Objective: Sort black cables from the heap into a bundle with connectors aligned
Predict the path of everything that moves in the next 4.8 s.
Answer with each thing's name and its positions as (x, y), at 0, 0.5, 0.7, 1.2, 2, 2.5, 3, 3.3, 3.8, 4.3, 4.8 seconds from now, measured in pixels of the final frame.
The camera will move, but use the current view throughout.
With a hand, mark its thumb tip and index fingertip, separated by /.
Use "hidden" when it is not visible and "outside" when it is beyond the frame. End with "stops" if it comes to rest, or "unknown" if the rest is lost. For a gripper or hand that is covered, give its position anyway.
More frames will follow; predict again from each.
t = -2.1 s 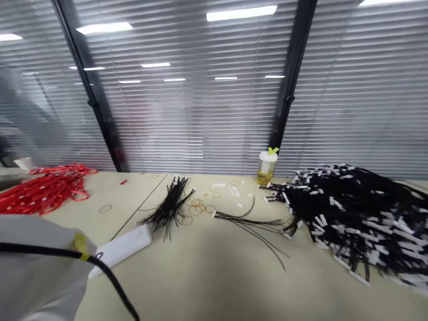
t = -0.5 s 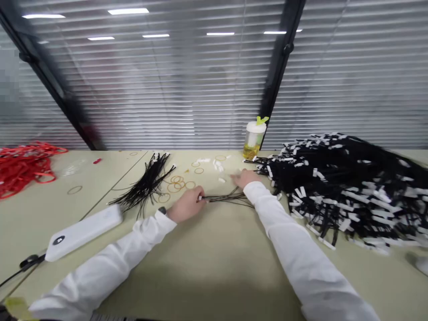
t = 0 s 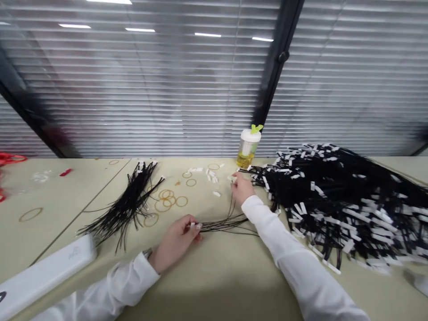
black cable bundle with white connectors: (226, 224) (230, 245) (226, 257) (221, 252) (220, 239) (218, 237) (228, 253) (234, 264) (234, 268) (233, 256) (225, 254)
left hand: (203, 224)/(200, 231) (205, 241)/(206, 247) (208, 251)/(210, 256) (210, 249)/(209, 252) (192, 233)/(194, 240) (190, 230)/(192, 238) (202, 237)/(203, 245) (205, 243)/(207, 251) (208, 247)/(208, 255) (201, 238)/(202, 247) (198, 234)/(201, 243)
right hand: (230, 180)/(232, 177) (229, 200)/(226, 196) (215, 236)/(211, 237) (213, 233)/(213, 239) (233, 234)/(229, 240) (225, 255)/(230, 267) (216, 261)/(222, 271) (213, 256)/(216, 269) (215, 259)/(218, 272) (262, 212)/(262, 207) (294, 267)/(282, 256)

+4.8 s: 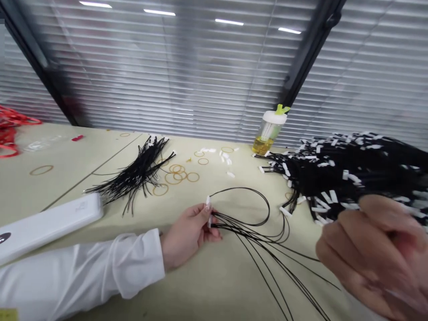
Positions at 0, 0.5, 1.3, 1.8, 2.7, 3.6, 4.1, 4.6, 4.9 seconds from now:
black cable bundle with white connectors: (246, 227) (246, 240) (245, 249) (244, 251) (238, 226) (247, 236) (244, 240) (243, 242) (244, 247)
left hand: (213, 205)/(216, 214) (224, 216)/(224, 227) (230, 227)/(225, 238) (231, 229)/(227, 240) (223, 214)/(221, 228) (225, 216)/(224, 229) (226, 221)/(222, 233) (225, 226)/(220, 238) (227, 231)/(220, 244)
right hand: (387, 231)/(367, 214) (249, 218)/(242, 219) (241, 219)/(236, 225) (239, 217)/(233, 223) (237, 230)/(241, 243) (253, 214)/(251, 217) (247, 219)/(251, 232) (246, 219)/(253, 234) (240, 220)/(242, 232)

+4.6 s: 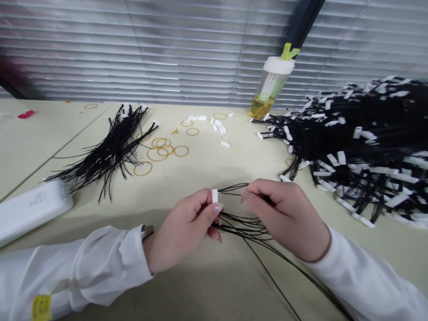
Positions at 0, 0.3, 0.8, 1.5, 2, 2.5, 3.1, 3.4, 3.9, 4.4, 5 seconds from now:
black cable bundle with white connectors: (242, 220) (243, 226) (246, 224) (248, 206) (251, 206) (242, 190) (244, 214) (245, 220) (245, 225) (247, 230) (245, 235)
left hand: (221, 205)/(215, 219) (223, 210)/(216, 225) (221, 202)/(218, 216) (214, 191)/(215, 204) (216, 192)/(217, 204) (209, 182)/(209, 194) (217, 195)/(218, 209) (222, 200)/(218, 216) (224, 208)/(220, 222) (227, 211)/(221, 226) (230, 211)/(220, 227)
right hand: (245, 194)/(253, 211) (238, 197)/(241, 209) (247, 189)/(242, 193) (230, 215)/(238, 223) (240, 204)/(242, 210) (330, 140)/(327, 125) (249, 194)/(246, 197) (245, 191)/(241, 196) (245, 196)/(237, 200) (246, 201)/(242, 203) (245, 199)/(238, 205)

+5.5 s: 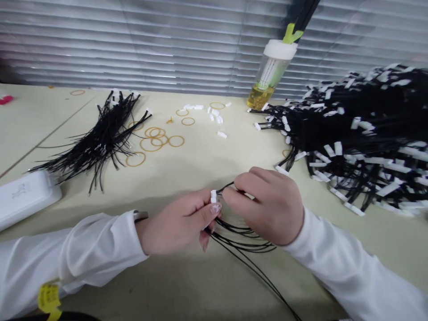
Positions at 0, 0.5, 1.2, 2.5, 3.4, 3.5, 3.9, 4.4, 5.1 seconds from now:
black cable bundle with white connectors: (239, 228) (244, 212) (233, 183) (241, 207) (239, 212) (239, 212) (239, 218) (244, 200) (250, 194)
left hand: (223, 204)/(216, 220) (217, 190)/(215, 206) (208, 176)/(207, 188) (220, 196)/(215, 210) (218, 203)/(214, 218) (220, 204)/(214, 219) (221, 206)/(215, 221) (216, 189)/(214, 204) (205, 187)/(208, 197)
right hand: (234, 190)/(234, 199) (250, 181)/(252, 183) (265, 173)/(262, 171) (252, 182)/(263, 199) (242, 193)/(238, 198) (241, 190)/(240, 198) (234, 191)/(237, 203) (268, 156)/(264, 160) (221, 213)/(230, 223)

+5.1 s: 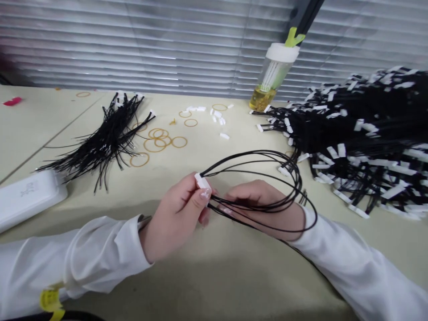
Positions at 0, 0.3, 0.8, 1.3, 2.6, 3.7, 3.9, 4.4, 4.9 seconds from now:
black cable bundle with white connectors: (254, 194) (263, 209) (263, 208) (262, 208) (245, 180) (246, 183) (247, 193) (245, 207) (243, 209)
left hand: (209, 187)/(211, 197) (212, 193)/(215, 204) (213, 193)/(217, 202) (215, 191)/(215, 205) (211, 177)/(213, 189) (212, 178)/(214, 191) (218, 186)/(220, 200) (221, 194)/(221, 209) (220, 197)/(221, 212)
right hand: (225, 213)/(234, 223) (223, 214)/(231, 225) (222, 215)/(229, 226) (222, 211)/(225, 224) (309, 147)/(299, 141) unknown

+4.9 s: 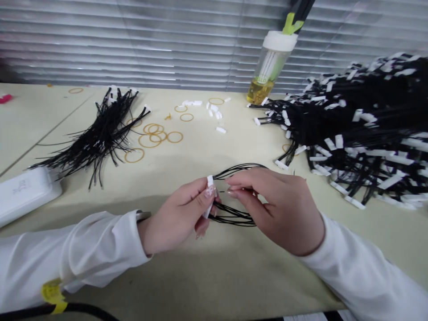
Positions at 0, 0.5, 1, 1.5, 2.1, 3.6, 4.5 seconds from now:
black cable bundle with white connectors: (237, 202) (237, 207) (240, 184) (233, 175) (232, 176) (242, 194) (235, 198)
left hand: (214, 190)/(215, 205) (219, 192)/(220, 208) (206, 173)/(210, 188) (200, 171)/(205, 183) (197, 167)/(203, 181) (210, 179)/(214, 194) (211, 183)/(214, 199)
right hand: (239, 190)/(228, 188) (232, 189)/(225, 195) (272, 167)/(267, 160) (251, 196)/(246, 202) (234, 217)/(232, 229) (316, 160)/(338, 98) (236, 185)/(236, 193)

